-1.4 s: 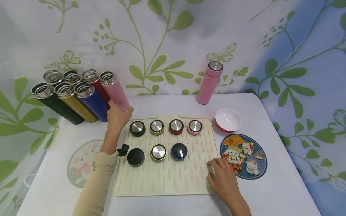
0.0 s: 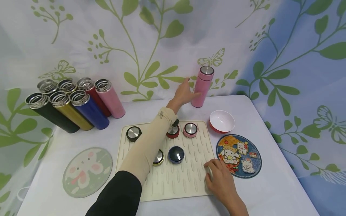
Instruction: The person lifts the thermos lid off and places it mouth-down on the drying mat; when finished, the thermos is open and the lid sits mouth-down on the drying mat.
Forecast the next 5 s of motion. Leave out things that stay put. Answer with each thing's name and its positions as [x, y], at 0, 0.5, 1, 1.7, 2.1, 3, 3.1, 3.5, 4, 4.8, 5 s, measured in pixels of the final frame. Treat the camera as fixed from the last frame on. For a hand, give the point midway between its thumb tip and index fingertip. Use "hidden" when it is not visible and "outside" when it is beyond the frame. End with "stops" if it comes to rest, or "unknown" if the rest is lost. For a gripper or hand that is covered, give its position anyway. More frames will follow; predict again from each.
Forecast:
pink thermos body: [202, 91] [202, 92] [202, 94] [189, 92] [175, 94] [148, 140] [148, 145] [140, 168] [135, 180] [131, 183] [130, 182]
pink thermos lid with steel top: [207, 73] [207, 72] [205, 75] [183, 74] [159, 71] [161, 132] [165, 140] [175, 165] [170, 171] [167, 176] [166, 174]
left hand: [198, 85] [208, 84] [205, 83] [189, 83] [172, 82] [160, 138] [161, 144] [165, 166] [160, 173] [156, 176] [156, 175]
right hand: [209, 171] [210, 171] [210, 171] [210, 171] [211, 171] [201, 163] [197, 161] [179, 164] [166, 170] [162, 179] [162, 176]

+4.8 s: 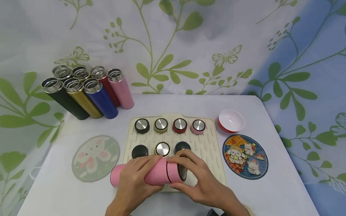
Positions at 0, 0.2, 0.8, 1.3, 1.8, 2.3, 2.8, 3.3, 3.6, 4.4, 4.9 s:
pink thermos lid with steel top: [176, 171] [175, 170] [181, 169] [179, 167] [181, 166] [182, 166] [181, 166] [180, 166] [180, 167] [179, 166] [184, 166]
right hand: [171, 174] [171, 171] [176, 167] [174, 167] [175, 165] [177, 165] [178, 164] [182, 156] [178, 164] [177, 162] [181, 169]

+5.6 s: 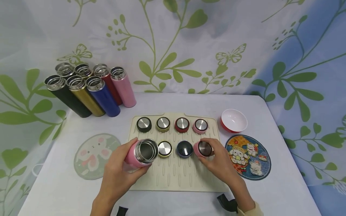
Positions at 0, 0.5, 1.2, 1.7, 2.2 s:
pink thermos body: [137, 156] [122, 150] [115, 128] [115, 110] [120, 101]
left hand: [146, 153] [130, 146] [117, 123] [114, 106] [119, 96]
right hand: [202, 150] [203, 148] [217, 163] [215, 170] [214, 171]

